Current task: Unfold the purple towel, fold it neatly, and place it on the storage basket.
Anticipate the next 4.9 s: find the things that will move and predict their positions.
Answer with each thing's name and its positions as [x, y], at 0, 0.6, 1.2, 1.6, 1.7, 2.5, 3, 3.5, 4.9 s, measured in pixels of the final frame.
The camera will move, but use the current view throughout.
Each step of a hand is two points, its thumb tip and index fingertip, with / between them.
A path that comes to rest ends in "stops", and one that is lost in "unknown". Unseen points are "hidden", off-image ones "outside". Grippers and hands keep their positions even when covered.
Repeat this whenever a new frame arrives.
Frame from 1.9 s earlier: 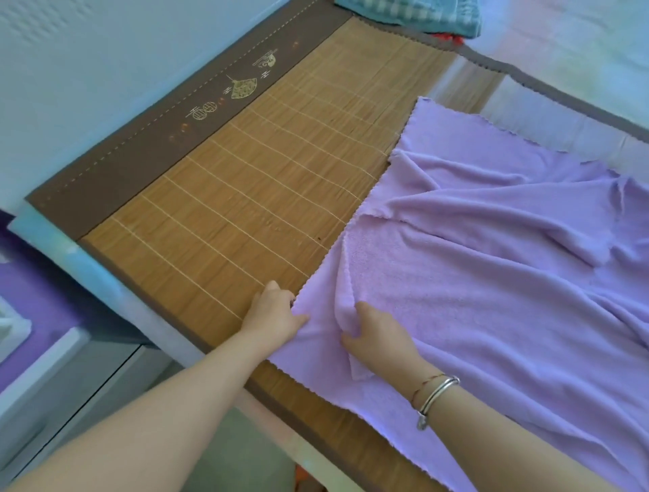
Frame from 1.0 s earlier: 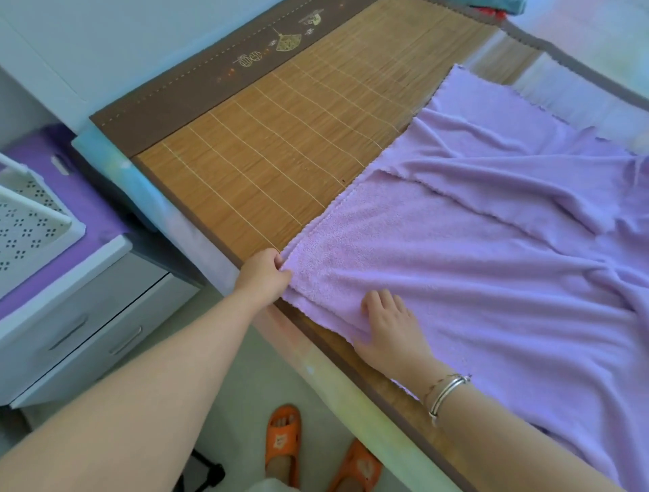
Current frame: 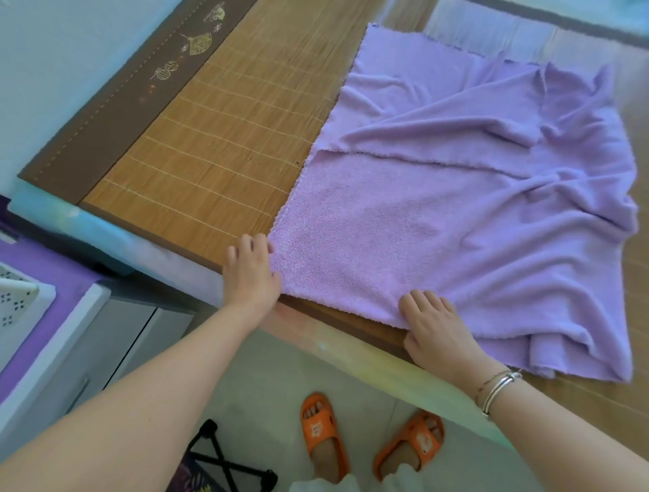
purple towel: [472, 203] [454, 193] [488, 196] [502, 200] [502, 200] [484, 192] [448, 164] [434, 117] [459, 141]
left hand: [274, 267]/[273, 251] [470, 274]/[458, 234] [494, 290]/[469, 240] [544, 317]/[521, 261] [543, 319]/[514, 262] [469, 194]/[469, 176] [384, 104]/[387, 98] [362, 48]/[363, 58] [446, 75]/[447, 64]
right hand: [421, 335]/[413, 318] [601, 367]/[629, 375] outside outside outside [560, 211]/[549, 205] [495, 133]/[496, 125] [390, 11]/[382, 5] [569, 95]/[578, 88]

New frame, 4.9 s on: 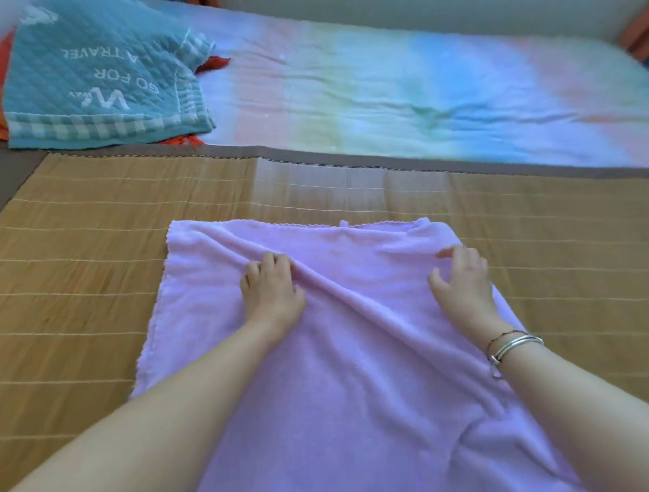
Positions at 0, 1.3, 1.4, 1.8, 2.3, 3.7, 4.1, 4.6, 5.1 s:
purple towel: [340, 375] [368, 370] [374, 369] [383, 364] [382, 354] [440, 372] [485, 367] [516, 367] [550, 340]
left hand: [290, 279]/[288, 263] [345, 268]/[326, 247] [346, 267]/[326, 246] [351, 274]/[327, 248] [326, 254]/[315, 237] [415, 292]/[388, 266] [515, 288]/[500, 257] [557, 262]/[546, 237] [625, 356]/[593, 313]
right hand: [437, 270]/[441, 256] [480, 267]/[472, 267] [509, 245]/[501, 242] [527, 231]/[521, 248] [487, 242]/[484, 253] [576, 263]/[575, 285] [594, 294]/[600, 305] [607, 316]/[610, 334] outside

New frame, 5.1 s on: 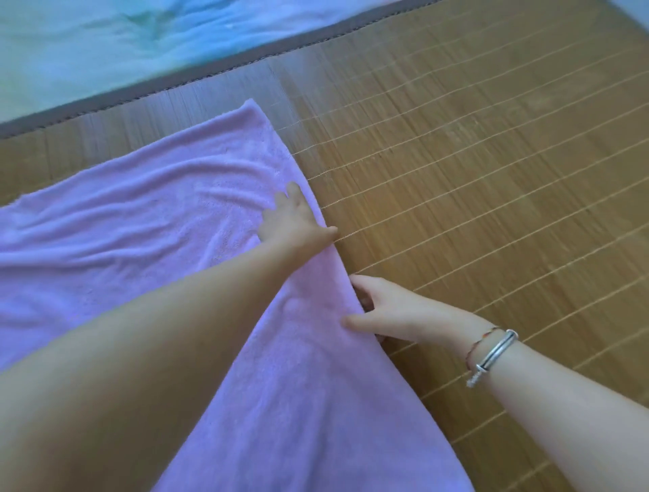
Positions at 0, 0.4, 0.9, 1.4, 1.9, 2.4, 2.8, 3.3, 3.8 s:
purple towel: [208, 249] [146, 385] outside outside outside outside outside [180, 456] outside
left hand: [321, 226]/[294, 195] [174, 253]/[190, 214] outside outside outside outside outside outside outside
right hand: [347, 320]/[341, 312] [289, 412]/[268, 384] outside outside outside outside [11, 393]/outside [248, 372]/[247, 321] outside/[330, 461]

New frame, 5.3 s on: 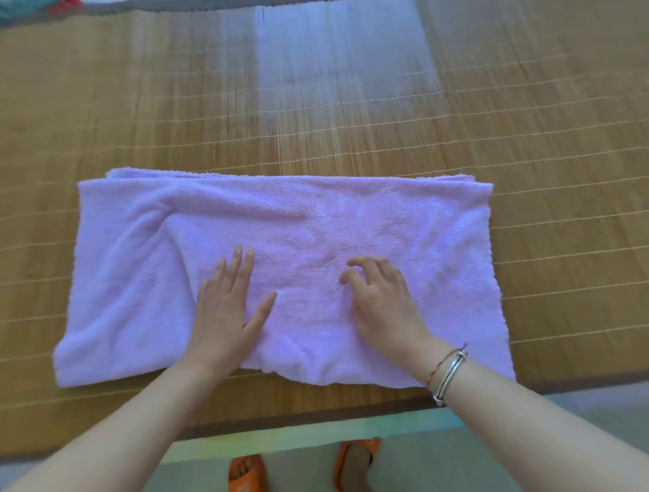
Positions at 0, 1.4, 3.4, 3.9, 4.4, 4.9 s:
purple towel: [289, 276] [214, 326] [249, 307] [275, 291] [163, 273] [169, 287]
left hand: [271, 294]/[251, 249] [70, 373]/[66, 384] [364, 301]/[334, 261] unknown
right hand: [366, 307]/[347, 284] [306, 384]/[299, 381] [434, 273]/[435, 282] [322, 234]/[327, 250] [55, 241]/[57, 254] [186, 301]/[219, 249]

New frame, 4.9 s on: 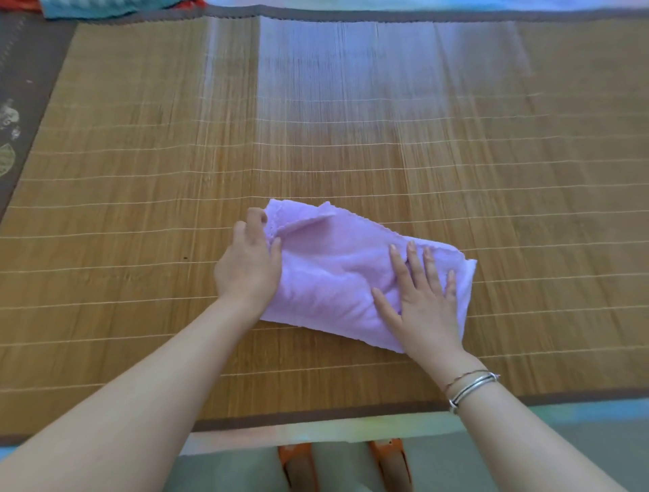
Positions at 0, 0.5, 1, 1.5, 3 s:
purple towel: [355, 276] [383, 264] [379, 290] [369, 292] hidden
left hand: [278, 234]/[260, 219] [323, 208]/[309, 193] [291, 244]/[275, 255] [300, 258]/[275, 277] unknown
right hand: [377, 290]/[395, 245] [458, 324]/[453, 254] [428, 348]/[415, 295] [437, 296]/[444, 309] unknown

